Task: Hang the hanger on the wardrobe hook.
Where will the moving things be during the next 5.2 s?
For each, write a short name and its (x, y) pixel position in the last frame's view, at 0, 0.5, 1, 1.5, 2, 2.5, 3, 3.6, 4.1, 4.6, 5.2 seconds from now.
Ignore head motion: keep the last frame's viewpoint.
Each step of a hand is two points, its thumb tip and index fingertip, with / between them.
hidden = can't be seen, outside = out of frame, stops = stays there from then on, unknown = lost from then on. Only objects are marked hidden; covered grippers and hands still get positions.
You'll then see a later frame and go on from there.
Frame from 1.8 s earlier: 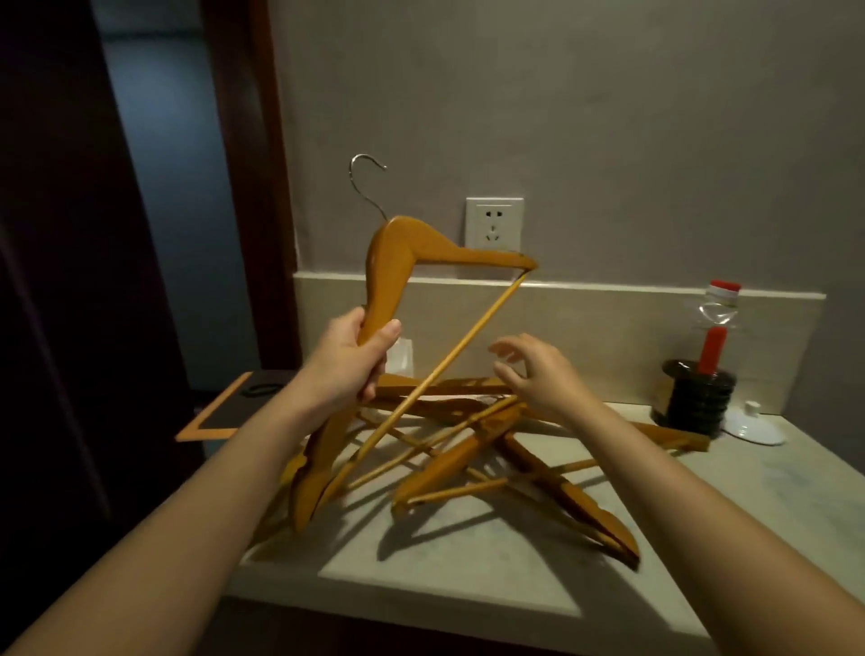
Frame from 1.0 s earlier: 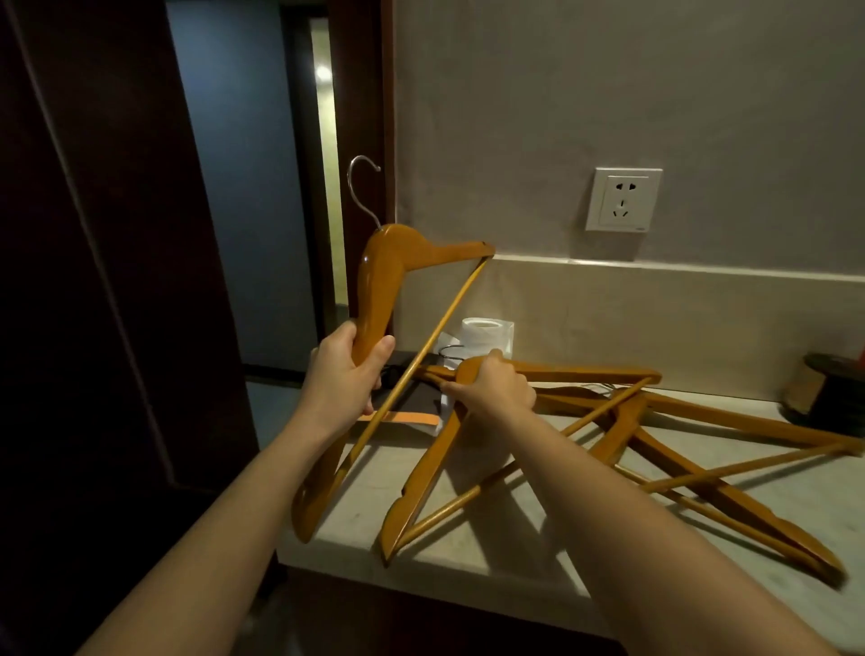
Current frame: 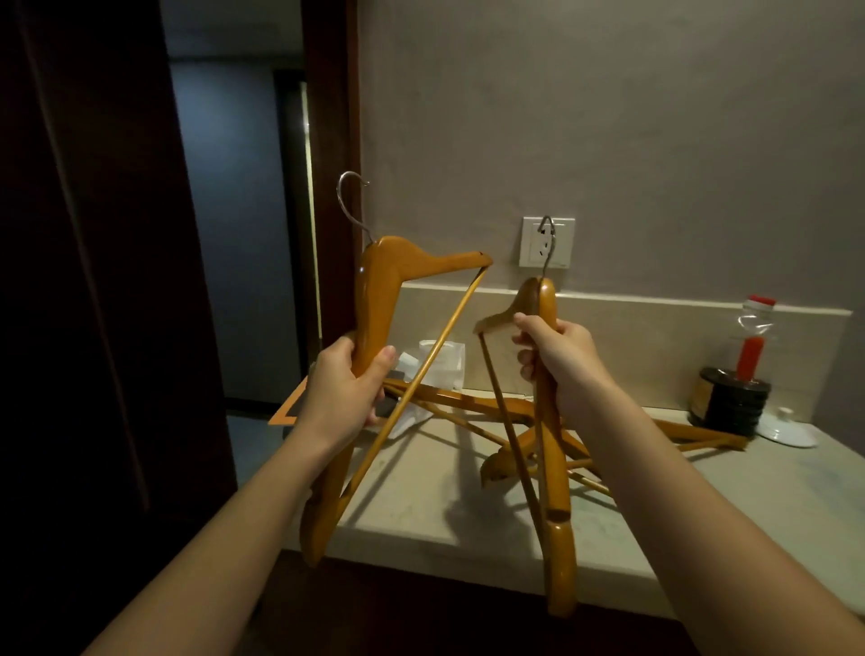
wooden hanger with metal hook: (387, 265) (259, 353) outside hidden hidden outside hidden outside outside outside outside
wooden hanger with metal hook: (538, 302) (609, 442) outside outside outside outside outside outside outside outside outside
left hand: (389, 343)/(387, 358) (286, 512)/(283, 564) unknown
right hand: (513, 317)/(507, 330) (505, 422)/(506, 459) outside outside outside outside outside outside outside outside outside

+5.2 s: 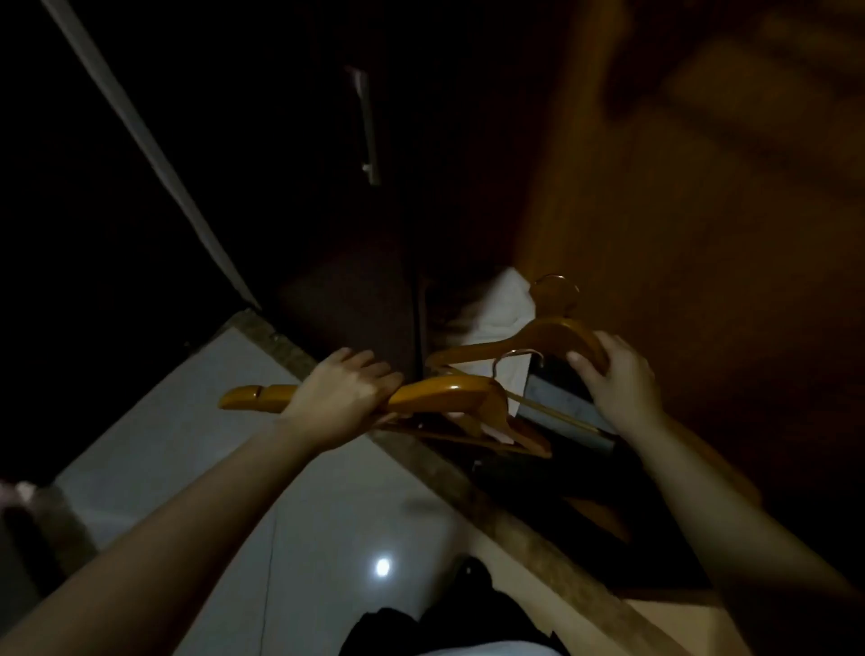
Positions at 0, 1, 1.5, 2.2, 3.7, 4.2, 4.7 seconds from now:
wooden hanger with metal hook: (478, 398) outside outside outside (596, 262) (630, 242) outside
wooden hanger with metal hook: (561, 339) hidden hidden outside hidden hidden hidden
left hand: (398, 412)/(388, 395) outside outside outside (521, 310)/(506, 313) (536, 262)/(568, 210) (724, 0)/outside

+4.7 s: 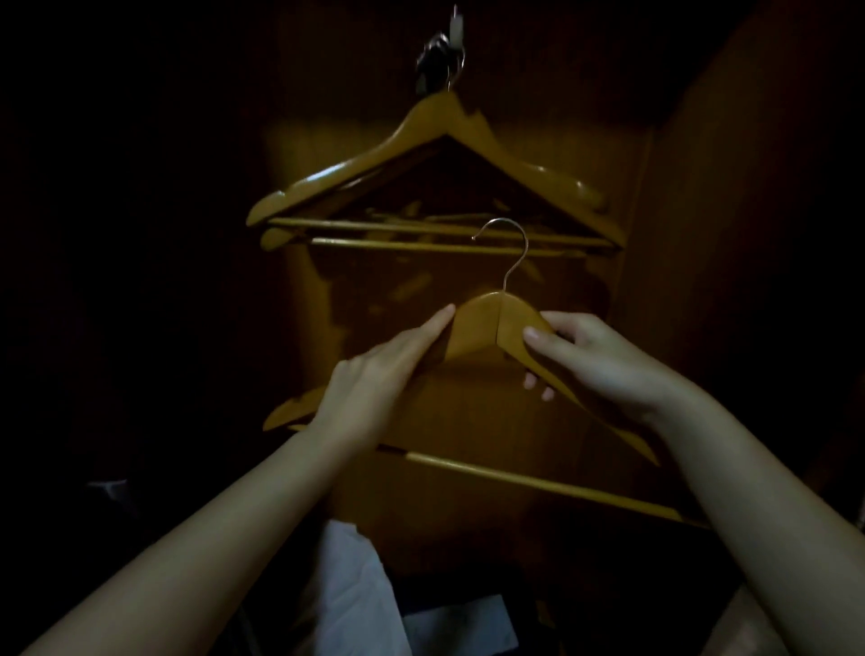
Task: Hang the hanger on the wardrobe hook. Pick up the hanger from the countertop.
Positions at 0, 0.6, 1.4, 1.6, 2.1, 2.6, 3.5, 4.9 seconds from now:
wooden hanger with metal hook: (497, 323) (502, 66) (457, 108) (459, 110) (467, 108) hidden hidden hidden
left hand: (434, 377)/(445, 296) (423, 106)/(434, 33) (400, 159)/(392, 133) (403, 160)/(388, 137) (461, 252)/(453, 198) outside outside outside
right hand: (520, 329)/(500, 333) (515, 125)/(529, 29) (475, 170)/(485, 94) (478, 171)/(487, 102) (510, 241)/(502, 214) outside unknown

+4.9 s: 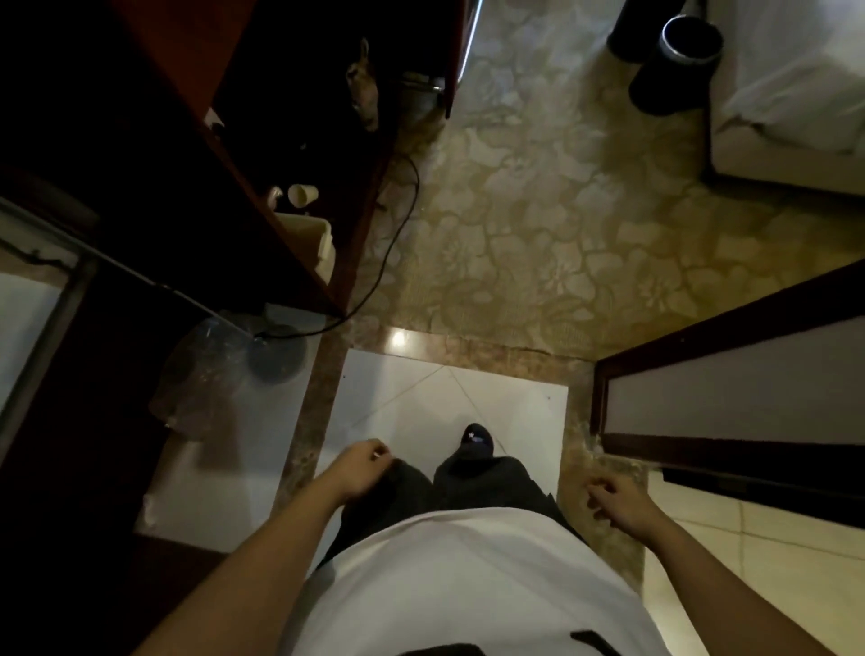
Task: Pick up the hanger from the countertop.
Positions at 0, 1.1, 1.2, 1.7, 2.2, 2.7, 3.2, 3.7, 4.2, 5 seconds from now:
left hand: (388, 457)/(390, 465) (361, 135)/(366, 147) (370, 74)/(373, 90) outside outside outside outside outside outside outside
right hand: (594, 489)/(589, 497) (479, 91)/(483, 104) (463, 43)/(462, 59) outside outside outside outside outside outside outside

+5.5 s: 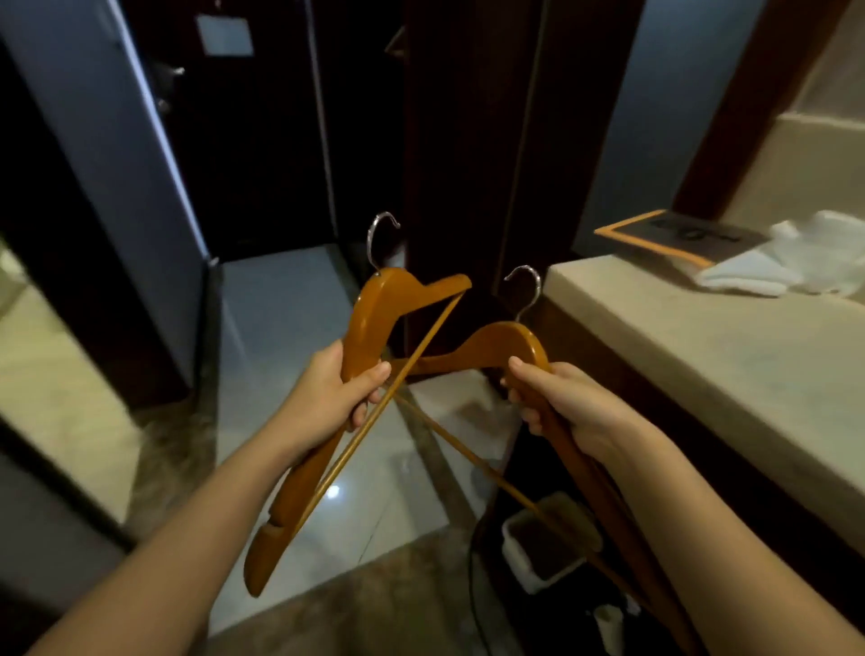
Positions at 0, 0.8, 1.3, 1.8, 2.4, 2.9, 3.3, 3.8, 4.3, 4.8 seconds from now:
wooden hanger with metal hook: (389, 295) (182, 564) (219, 526) (221, 431) (206, 332) (240, 283) (240, 265) (281, 220) (347, 190) (382, 144)
wooden hanger with metal hook: (511, 346) (358, 526) (426, 503) (352, 368) (330, 338) (336, 297) (330, 249) (350, 252) (391, 207) (424, 159)
left hand: (389, 360)/(382, 368) (175, 608)/(178, 609) (212, 555)/(209, 559) (220, 450)/(217, 456) (198, 340)/(195, 346) (232, 288)/(230, 293) (233, 268)/(230, 273) (268, 222)/(267, 223) (333, 187)/(335, 186) (369, 141)/(380, 138)
right hand: (505, 359)/(502, 386) (356, 540)/(359, 548) (419, 502)/(428, 516) (351, 364)/(355, 371) (321, 329)/(327, 336) (330, 287)/(333, 292) (323, 239)/(327, 244) (339, 239)/(345, 246) (376, 192)/(381, 194) (399, 141)/(406, 141)

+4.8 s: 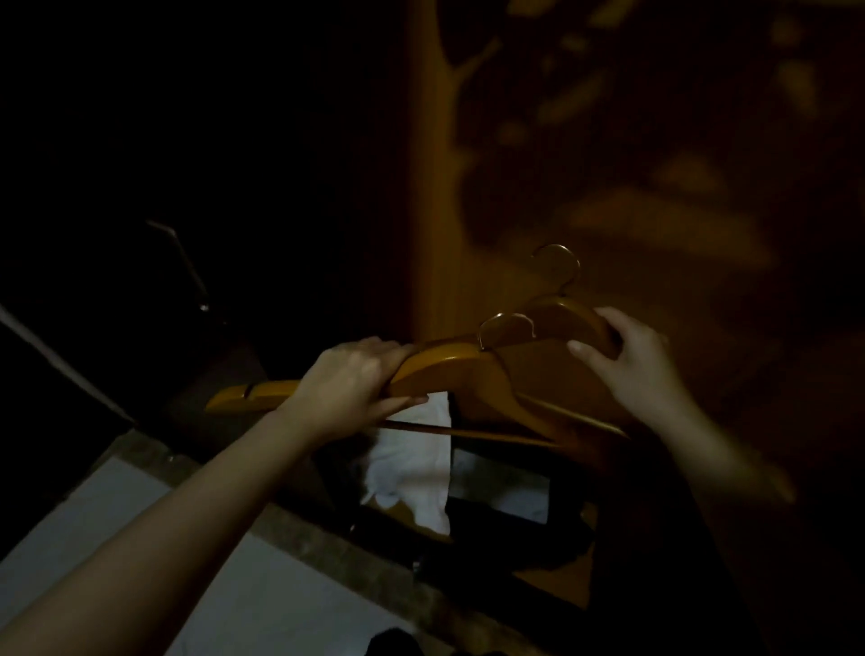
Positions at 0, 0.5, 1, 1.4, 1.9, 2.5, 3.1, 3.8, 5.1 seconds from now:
wooden hanger with metal hook: (472, 369) (589, 126) outside outside outside outside (534, 469) (528, 508) outside
wooden hanger with metal hook: (564, 319) (730, 22) outside outside outside outside stops
left hand: (432, 394)/(428, 338) (507, 196)/(565, 22) outside outside outside outside (419, 558)/(405, 557) (437, 612)/(416, 600) (577, 124)/outside
right hand: (565, 342)/(570, 319) (725, 57)/outside unknown

